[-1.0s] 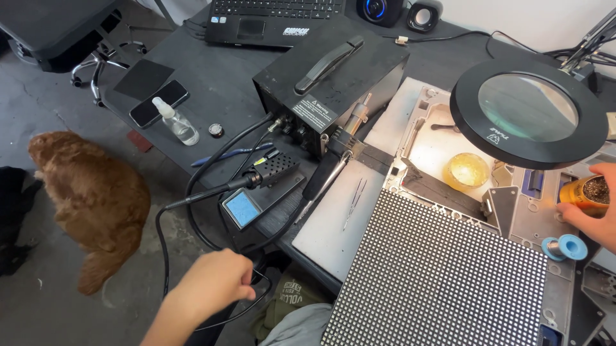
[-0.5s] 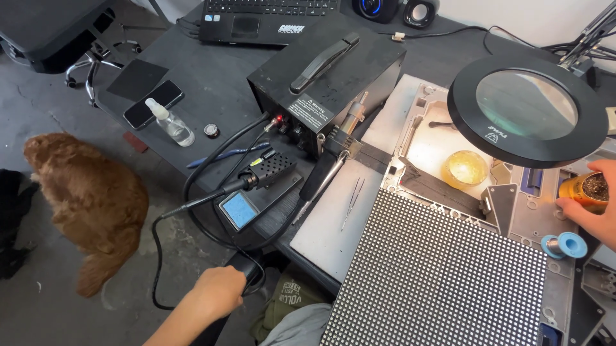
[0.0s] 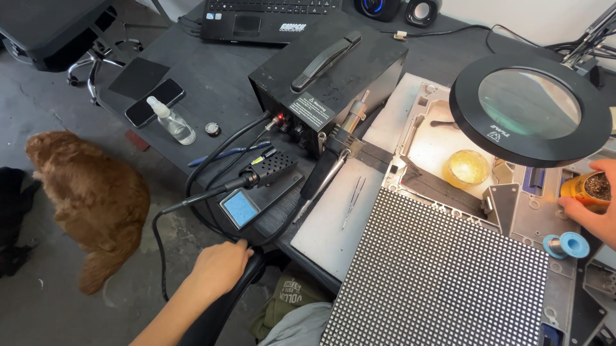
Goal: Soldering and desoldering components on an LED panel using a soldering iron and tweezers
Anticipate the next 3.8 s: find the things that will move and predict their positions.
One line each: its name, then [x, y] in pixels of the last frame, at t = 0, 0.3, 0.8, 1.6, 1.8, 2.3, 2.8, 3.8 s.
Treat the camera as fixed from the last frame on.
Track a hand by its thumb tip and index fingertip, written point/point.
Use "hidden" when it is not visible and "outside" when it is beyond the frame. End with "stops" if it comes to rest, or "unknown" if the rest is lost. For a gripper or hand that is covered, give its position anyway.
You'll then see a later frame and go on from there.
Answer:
black soldering iron cord: [164, 284] [154, 283] [173, 260] [199, 265] stops
left hand: [248, 252]/[239, 256] [208, 256]/[220, 252] [242, 273]/[241, 269] [306, 287]/[278, 290] [311, 263]/[286, 276] [289, 271]/[269, 276] [175, 213]/[187, 209] [200, 165]/[206, 155]
right hand: [564, 202]/[593, 163] [564, 202]/[595, 163] [568, 206]/[603, 169] [580, 203]/[601, 153] [567, 196]/[596, 158] [464, 273]/[458, 238] [422, 298]/[421, 272] [433, 305]/[430, 282]

